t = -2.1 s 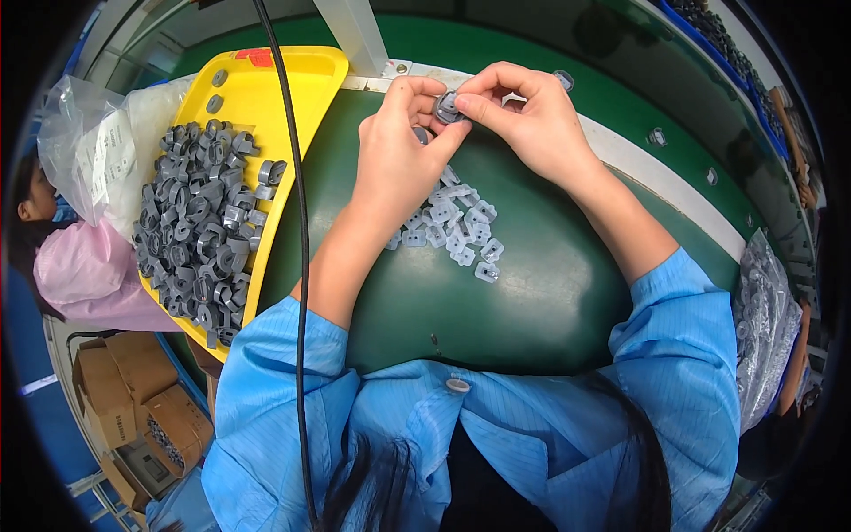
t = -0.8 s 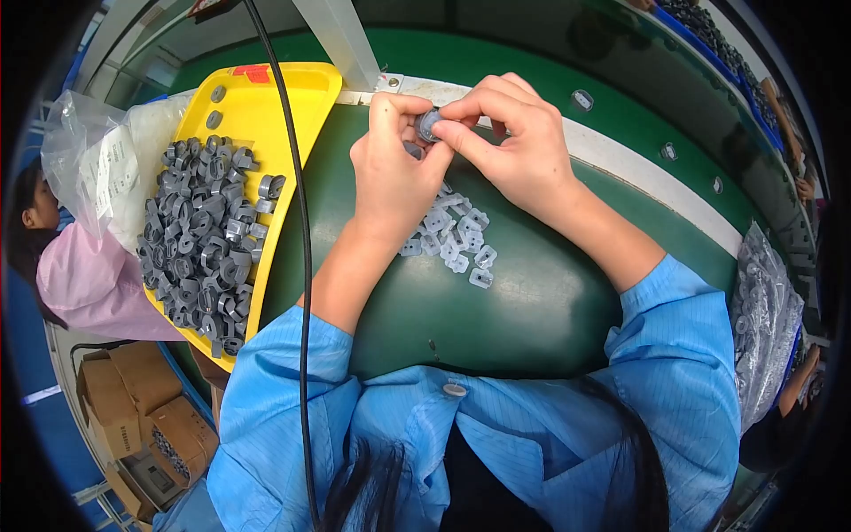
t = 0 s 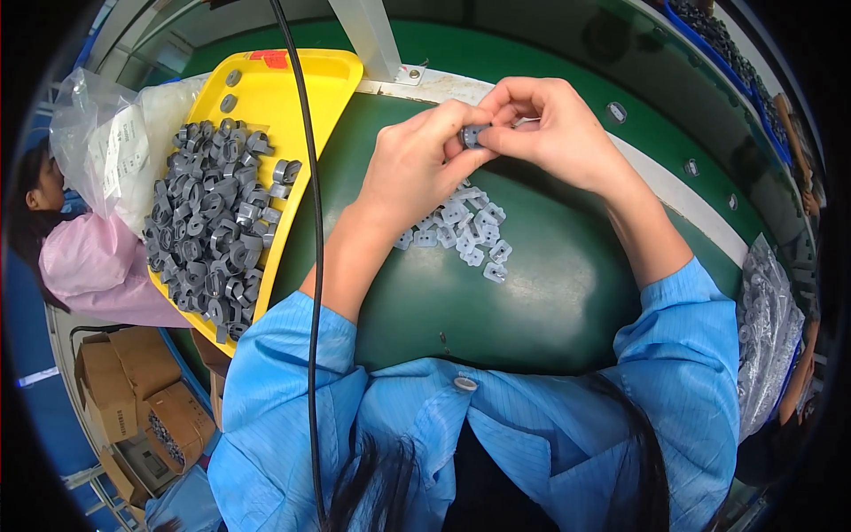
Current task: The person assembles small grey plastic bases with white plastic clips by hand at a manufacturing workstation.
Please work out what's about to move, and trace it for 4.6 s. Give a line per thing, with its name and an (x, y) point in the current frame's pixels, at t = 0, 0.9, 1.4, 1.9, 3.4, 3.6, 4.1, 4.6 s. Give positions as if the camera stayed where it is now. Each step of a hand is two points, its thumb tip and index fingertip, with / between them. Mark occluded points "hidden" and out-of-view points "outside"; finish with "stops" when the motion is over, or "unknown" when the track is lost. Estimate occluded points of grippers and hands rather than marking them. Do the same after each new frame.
grey plastic base: (473, 136) (634, 101) stops
grey plastic base: hidden (405, 104) (425, 115) (461, 127) (474, 117) (514, 88) (558, 74) (558, 74)
grey plastic base: hidden hidden (453, 138) (453, 138) (453, 138) (453, 138) (444, 121) (427, 104)
white plastic clip: hidden (427, 147) (430, 153) (470, 124) (474, 117) (513, 89) hidden hidden
white plastic clip: hidden hidden hidden (480, 176) (480, 176) (480, 176) (480, 176) (475, 139)
left hand: (490, 151)/(482, 118) (424, 117)/(417, 88) (435, 129)/(429, 101) (480, 139)/(466, 106) (491, 131)/(484, 95) (484, 125)/(461, 70) (458, 133)/(442, 106) (449, 113)/(424, 93)
right hand: (486, 136)/(484, 128) (465, 145)/(458, 131) (445, 163)/(486, 163) (472, 131)/(487, 124) (489, 115)/(471, 98) (519, 79)/(510, 73) (503, 172)/(511, 162) (478, 139)/(489, 131)

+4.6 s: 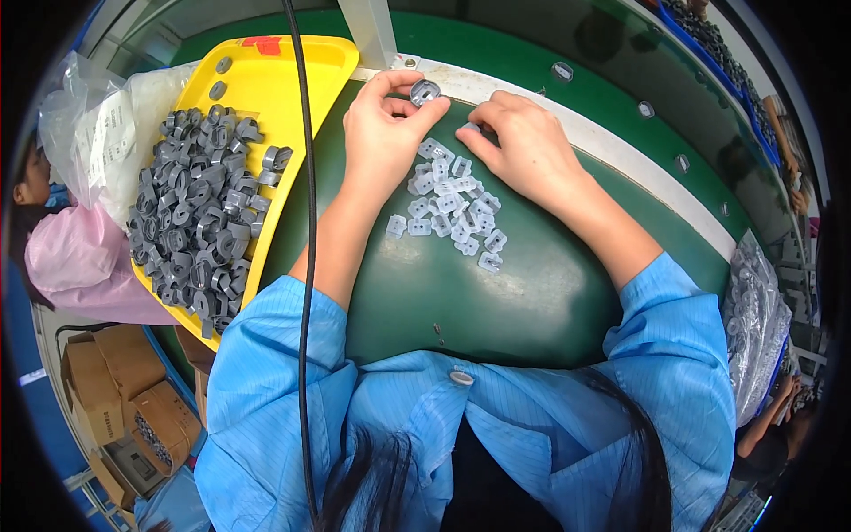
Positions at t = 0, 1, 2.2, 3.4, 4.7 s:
grey plastic base: (424, 93) (463, 108) (518, 71) (685, 144) (685, 144)
grey plastic base: hidden hidden hidden (435, 86) (450, 102)
white plastic clip: (471, 129) (464, 105) hidden hidden hidden
left hand: (445, 103)/(421, 82) (478, 119)/(461, 90) (471, 135)/(468, 86) (426, 84)/(438, 72) (473, 119)/(458, 85)
right hand: (473, 130)/(484, 122) (465, 100)/(459, 105) (525, 76)/(527, 61) (488, 161)/(472, 106) (462, 101)/(465, 96)

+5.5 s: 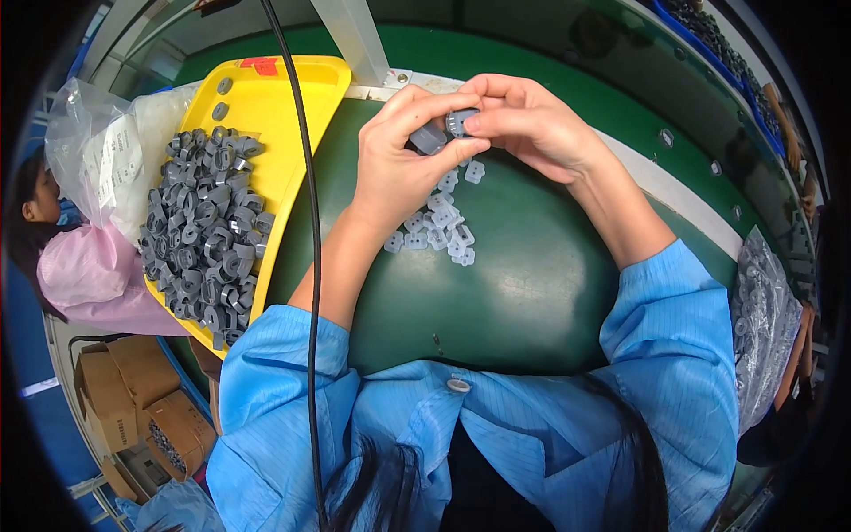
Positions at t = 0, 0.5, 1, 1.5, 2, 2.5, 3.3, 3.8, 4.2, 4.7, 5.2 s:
grey plastic base: (460, 122) (545, 79) (600, 104) (683, 157) stops
grey plastic base: (427, 138) (396, 115) (451, 113) (438, 116) (456, 123) (467, 132) (480, 133) (549, 78) (632, 118) stops
grey plastic base: hidden hidden hidden hidden hidden hidden hidden (422, 112) (434, 115) (443, 121) (480, 144)
white plastic clip: (475, 172) (475, 172) (480, 99) (491, 96) (459, 125) (467, 130) (474, 129) hidden hidden hidden hidden
white plastic clip: hidden (458, 126) (458, 126) (458, 126) (458, 126) (458, 126) (458, 126) (458, 126) (461, 106) (447, 116) (479, 141)
left hand: (482, 144)/(475, 98) (433, 121)/(410, 109) (454, 129)/(440, 113) (454, 128)/(416, 112) (471, 142)/(453, 108) (482, 146)/(477, 107) (482, 150)/(475, 109) (434, 128)/(421, 90) (444, 129)/(427, 67) (451, 131)/(455, 70) (476, 158)/(489, 96)
right hand: (467, 121)/(454, 107) (528, 87)/(535, 75) (480, 110)/(485, 111) (489, 96)/(494, 100) (464, 128)/(472, 128) (469, 123)/(462, 121) (481, 124)/(464, 111) (521, 79)/(526, 64) (470, 110)/(471, 109) (456, 116)/(464, 106) (480, 142)/(471, 134)

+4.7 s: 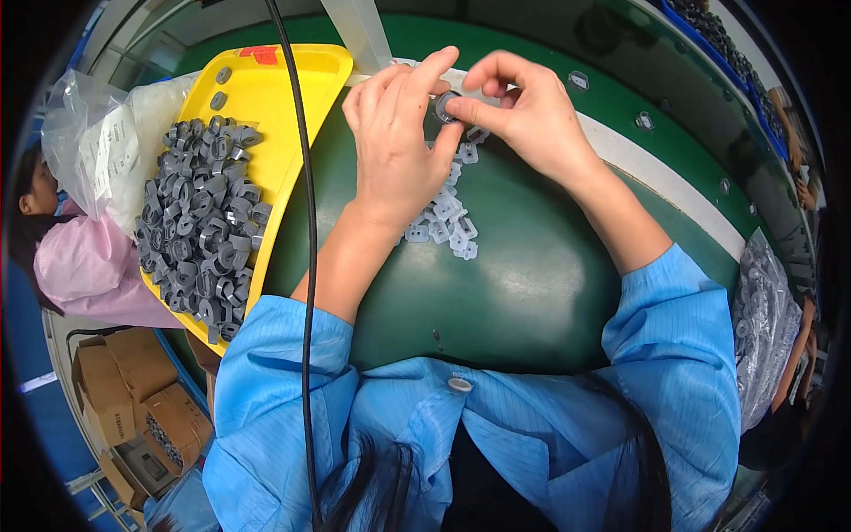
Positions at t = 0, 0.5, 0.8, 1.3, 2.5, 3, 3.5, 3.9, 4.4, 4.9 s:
grey plastic base: (447, 106) (485, 131) (459, 119) (549, 58) (589, 62) stops
grey plastic base: hidden hidden hidden hidden (452, 120) (446, 110) (450, 114) (463, 135) (471, 120) (529, 67)
grey plastic base: hidden hidden hidden hidden hidden (426, 120) (438, 127) (444, 140) (449, 128) (433, 155)
white plastic clip: (449, 105) (482, 132) (478, 117) hidden hidden hidden hidden hidden hidden hidden
white plastic clip: hidden hidden hidden (488, 136) (479, 131) (455, 103) (454, 111) (463, 136) hidden hidden
left hand: (454, 121)/(460, 58) (479, 149)/(494, 86) (487, 137)/(500, 85) (278, 133)/(279, 95) (450, 129)/(445, 105) (457, 126)/(443, 88) (461, 128)/(456, 95) (466, 154)/(481, 114) (480, 137)/(482, 96) (461, 183)/(454, 138)
right hand: (459, 106)/(468, 96) (484, 132)/(474, 124) (486, 120)/(476, 109) (551, 62)/(551, 51) (486, 138)/(486, 125) (461, 100)/(461, 103) (458, 105)/(456, 98) (474, 137)/(466, 131) (475, 111)/(465, 100) (501, 135)/(501, 120)

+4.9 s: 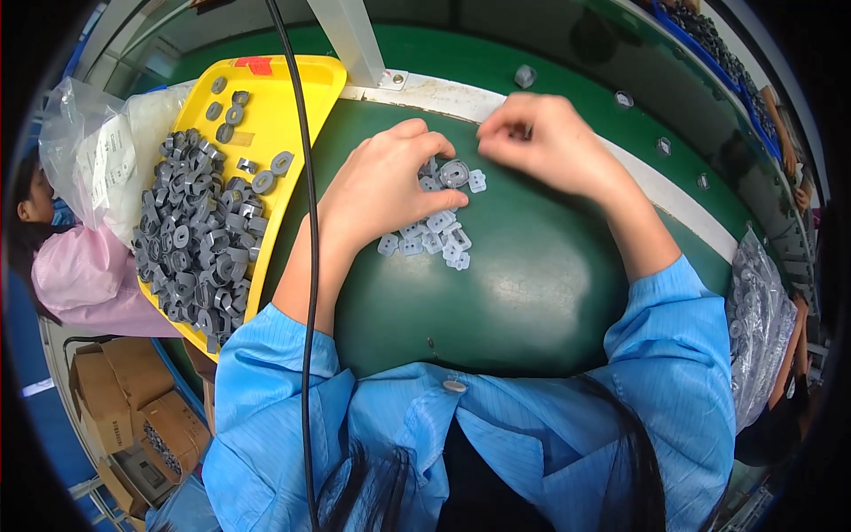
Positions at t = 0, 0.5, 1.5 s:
grey plastic base: (428, 166) (456, 138) (474, 161)
white plastic clip: (476, 181) (458, 139) (474, 162)
left hand: (455, 194)/(448, 149) (466, 156)/(450, 132) (471, 173)/(479, 143)
right hand: (495, 145)/(494, 130) (467, 140)/(477, 142) (479, 162)/(475, 157)

